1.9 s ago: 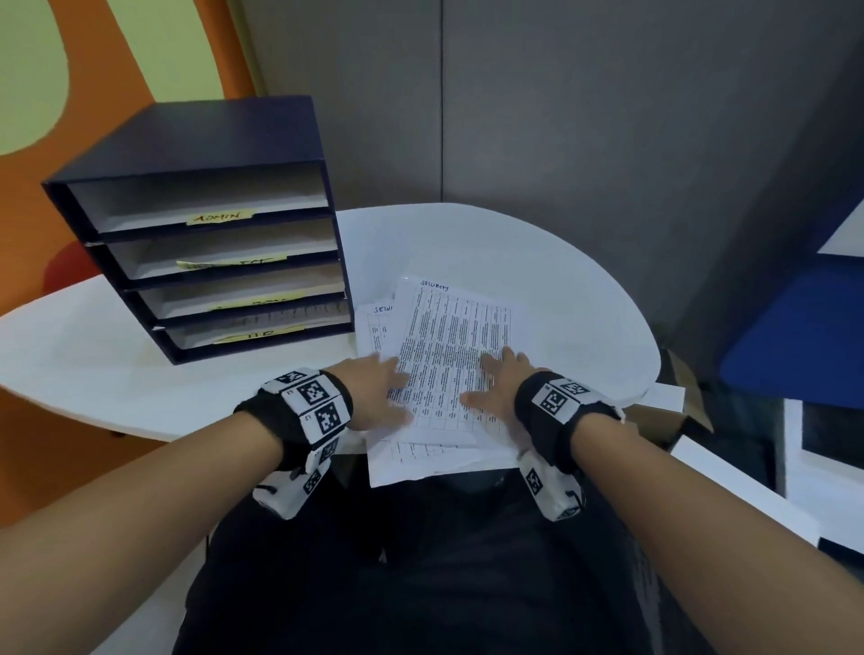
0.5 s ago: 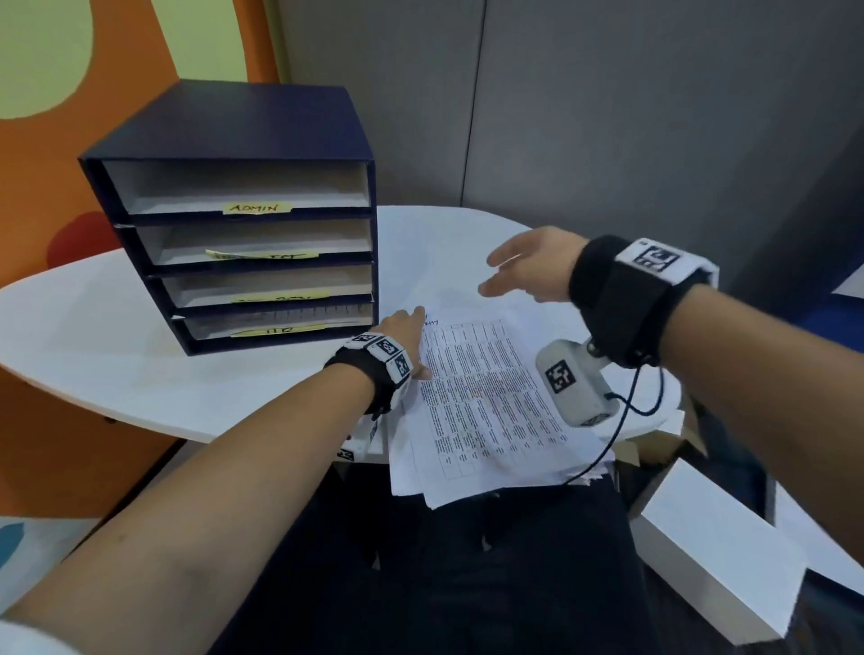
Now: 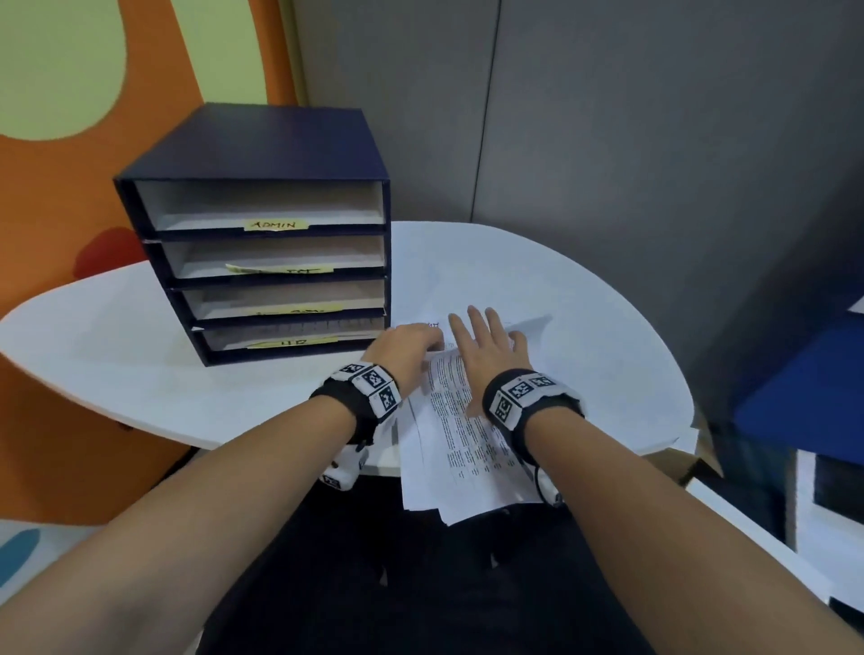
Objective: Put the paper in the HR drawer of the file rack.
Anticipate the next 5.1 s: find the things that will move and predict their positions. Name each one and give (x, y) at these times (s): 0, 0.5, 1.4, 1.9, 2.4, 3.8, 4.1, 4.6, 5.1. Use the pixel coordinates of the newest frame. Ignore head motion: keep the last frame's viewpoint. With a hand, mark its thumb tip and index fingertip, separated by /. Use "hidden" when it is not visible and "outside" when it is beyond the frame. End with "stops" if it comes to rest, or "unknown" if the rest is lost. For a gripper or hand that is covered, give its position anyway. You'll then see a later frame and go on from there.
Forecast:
printed sheets marked HR: hidden hidden (494, 325) (494, 325) (494, 325) (509, 323) (503, 295) (498, 157) (452, 216)
printed sheet marked SECURITY: (466, 421) (471, 421) (473, 421) (475, 412) (485, 420) (481, 429) (479, 433) (473, 421) (490, 385)
left hand: (418, 357)/(432, 355) (404, 348)/(418, 304) (408, 379)/(431, 379) (415, 353)/(450, 365) (439, 338)/(434, 300) (440, 305)/(439, 309) (443, 233)/(439, 241) (397, 47)/(386, 45) (352, 95)/(346, 92)
right hand: (472, 409)/(458, 318) (482, 409)/(465, 359) (471, 411)/(460, 349) (496, 372)/(483, 326) (500, 396)/(488, 363) (480, 420)/(476, 358) (474, 424)/(469, 361) (478, 383)/(464, 319) (514, 373)/(505, 313)

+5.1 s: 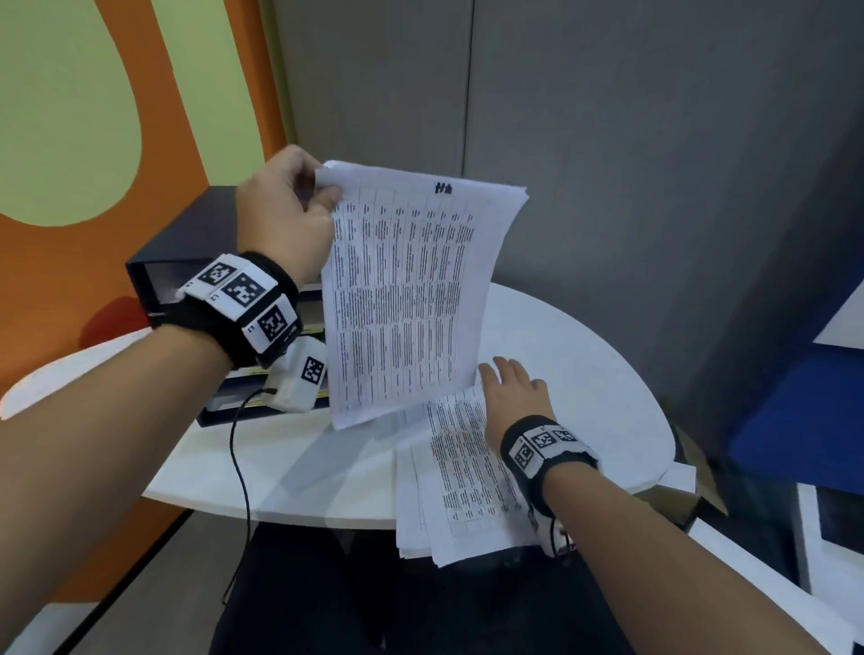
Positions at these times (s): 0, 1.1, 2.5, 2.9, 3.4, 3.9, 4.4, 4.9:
printed sheets marked HR: (405, 294) (273, 479) (250, 394) (249, 385) hidden hidden hidden hidden
left hand: (333, 187)/(327, 186) (217, 418)/(235, 412) (230, 392)/(234, 406) (237, 399)/(243, 402) (240, 406)/(250, 391) (255, 418)/(255, 400) (250, 423)/(253, 402) (291, 422)/(306, 406)
right hand: (495, 419)/(484, 362) (382, 419)/(374, 422) (356, 407)/(364, 399) (354, 396)/(359, 393) (316, 409)/(318, 392) (301, 382)/(308, 386) (297, 400)/(306, 388) (358, 390)/(352, 393)

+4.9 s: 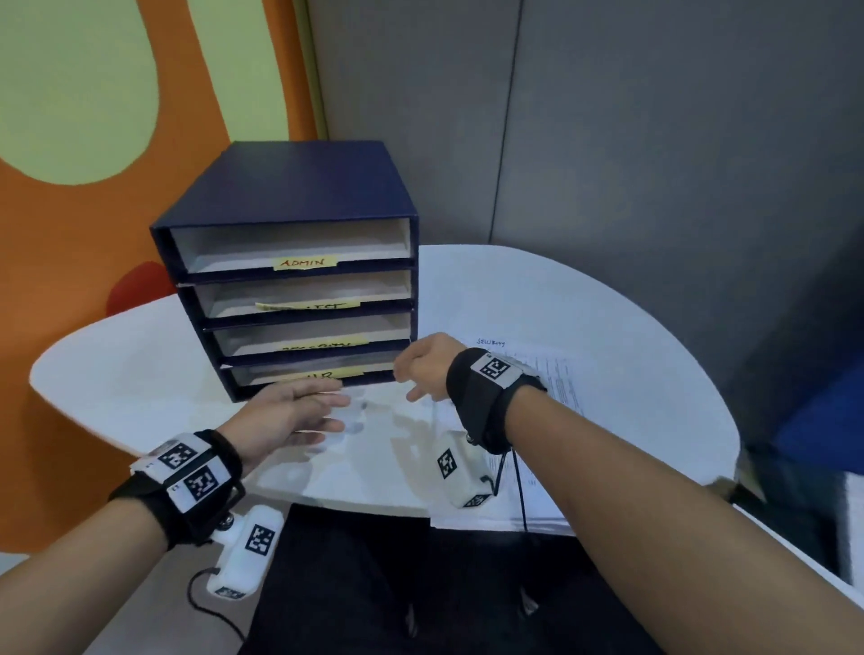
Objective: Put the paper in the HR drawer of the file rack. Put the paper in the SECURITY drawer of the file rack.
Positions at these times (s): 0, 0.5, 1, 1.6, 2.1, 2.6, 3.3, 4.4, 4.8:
printed sheet marked SECURITY: (543, 385) (543, 385) (543, 385) (543, 385) (517, 438) (513, 438) (516, 432) (534, 442) (510, 447)
left hand: (328, 404)/(343, 387) (430, 417)/(451, 406) (476, 360)/(476, 315) (472, 359)/(469, 333) (469, 393)/(475, 394) (462, 407)/(468, 402) (484, 384)/(490, 385) (444, 361)/(470, 363) (470, 332)/(473, 347)
right hand: (400, 372)/(392, 374) (526, 391)/(522, 383) (523, 468)/(537, 446) (526, 470)/(542, 439) (537, 457)/(533, 439) (553, 411)/(517, 381) (543, 415)/(530, 368) (513, 363)/(501, 302) (517, 375)/(500, 375)

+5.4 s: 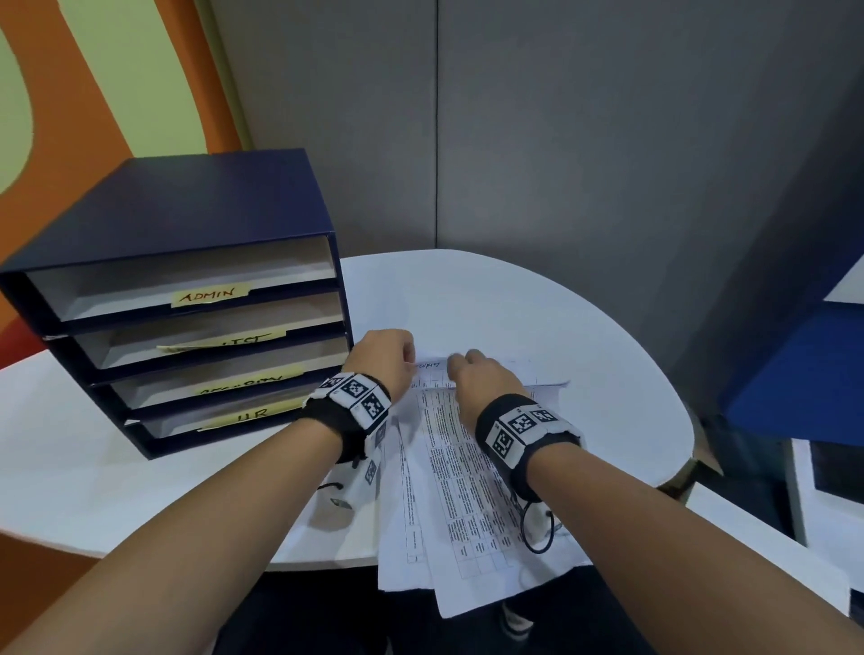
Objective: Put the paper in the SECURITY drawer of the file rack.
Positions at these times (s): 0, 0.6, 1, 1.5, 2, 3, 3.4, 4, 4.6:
stack of printed papers: (402, 506) (403, 515) (402, 519) (401, 516) (403, 522) stops
left hand: (405, 362)/(409, 365) (412, 361)/(408, 337) (417, 371)/(408, 346) (401, 378)/(414, 384) (400, 374)/(396, 372) (413, 364)/(417, 346) (434, 372)/(427, 380) (432, 371)/(431, 372) (409, 353)/(410, 360)
right hand: (471, 393)/(453, 372) (477, 389)/(462, 381) (474, 395)/(459, 385) (466, 381)/(451, 361) (469, 397)/(443, 354) (469, 392)/(455, 376) (473, 412)/(463, 396) (466, 397)/(450, 358) (469, 387)/(457, 355)

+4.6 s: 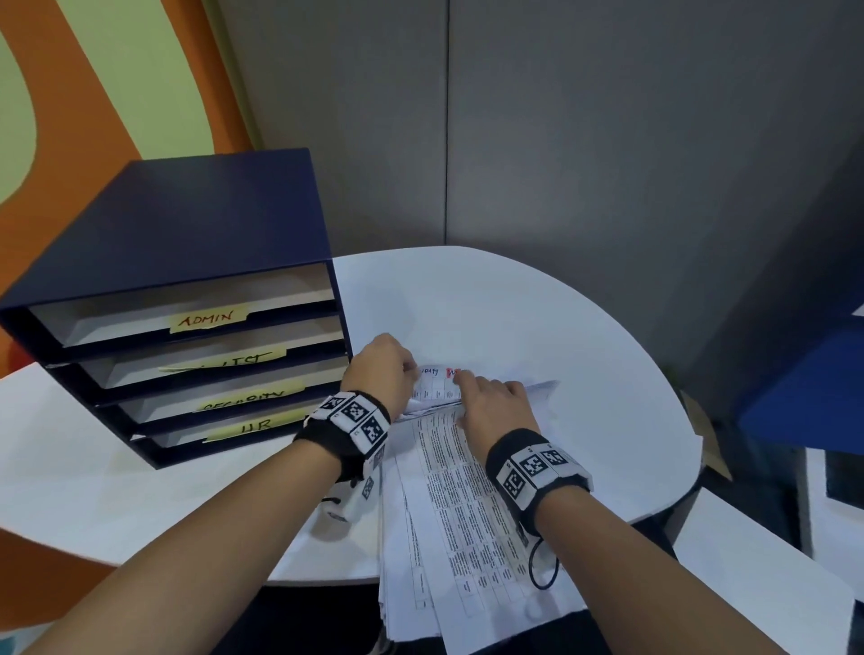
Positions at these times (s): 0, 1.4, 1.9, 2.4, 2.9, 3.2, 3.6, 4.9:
printed sheet marked SECURITY: (473, 511) (477, 518) (478, 515) (479, 518) (478, 515) (476, 506) (490, 501) (259, 531)
left hand: (411, 368)/(412, 374) (402, 385)/(409, 399) (393, 397)/(413, 371) (401, 383)/(406, 370) (419, 385)/(416, 393) (408, 381)/(399, 359) (417, 419)/(401, 393) (135, 390)/(150, 414)
right hand: (470, 405)/(459, 371) (477, 433)/(467, 403) (478, 414)/(468, 394) (478, 420)/(466, 397) (474, 416)/(465, 389) (471, 423)/(470, 361) (521, 410)/(531, 388) (331, 400)/(354, 421)

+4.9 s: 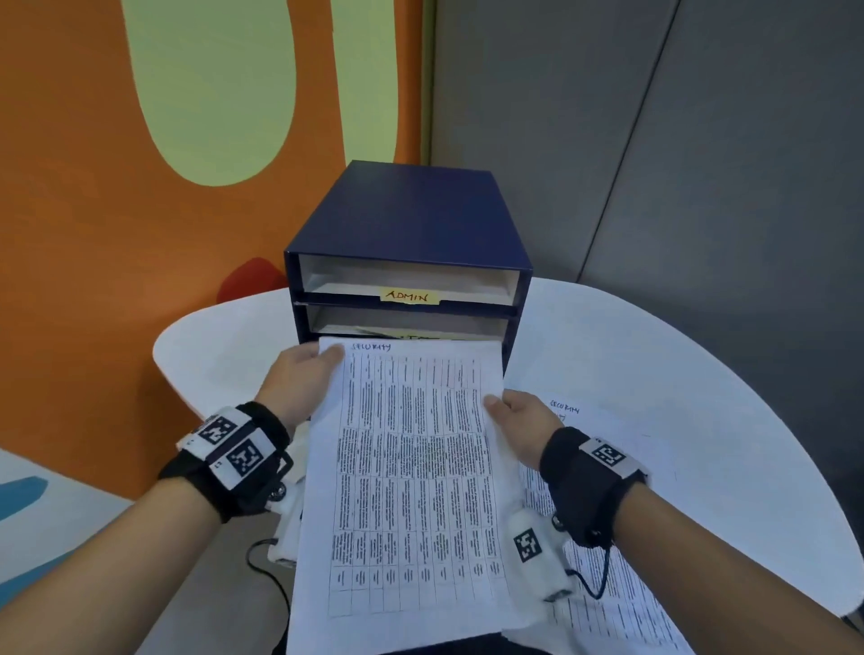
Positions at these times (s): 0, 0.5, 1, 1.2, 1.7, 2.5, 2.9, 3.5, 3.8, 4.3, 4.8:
printed sheet marked SECURITY: (412, 486) (409, 487) (404, 409) (411, 382) hidden hidden hidden hidden hidden hidden hidden
printed sheet marked SECURITY: (614, 581) (614, 581) (614, 581) (614, 581) (614, 581) (605, 526) (599, 523) (623, 487) (608, 460) (536, 481) (469, 518)
left hand: (343, 339)/(340, 362) (338, 366)/(330, 395) (348, 360)/(349, 394) (361, 365)/(364, 385) (363, 364)/(349, 366) (557, 484)/(516, 427) (534, 428)/(522, 441) (533, 404)/(507, 391) (530, 426)/(534, 425) (453, 460)/(465, 453) (395, 482)/(399, 496)
right hand: (488, 394)/(510, 418) (473, 399)/(477, 417) (466, 411)/(474, 424) (478, 376)/(486, 385) (481, 392)/(488, 381) (676, 482)/(672, 471) (666, 518)/(687, 483) (683, 462)/(672, 459) (672, 448)/(672, 443) (593, 465)/(588, 418) (542, 474)/(531, 443)

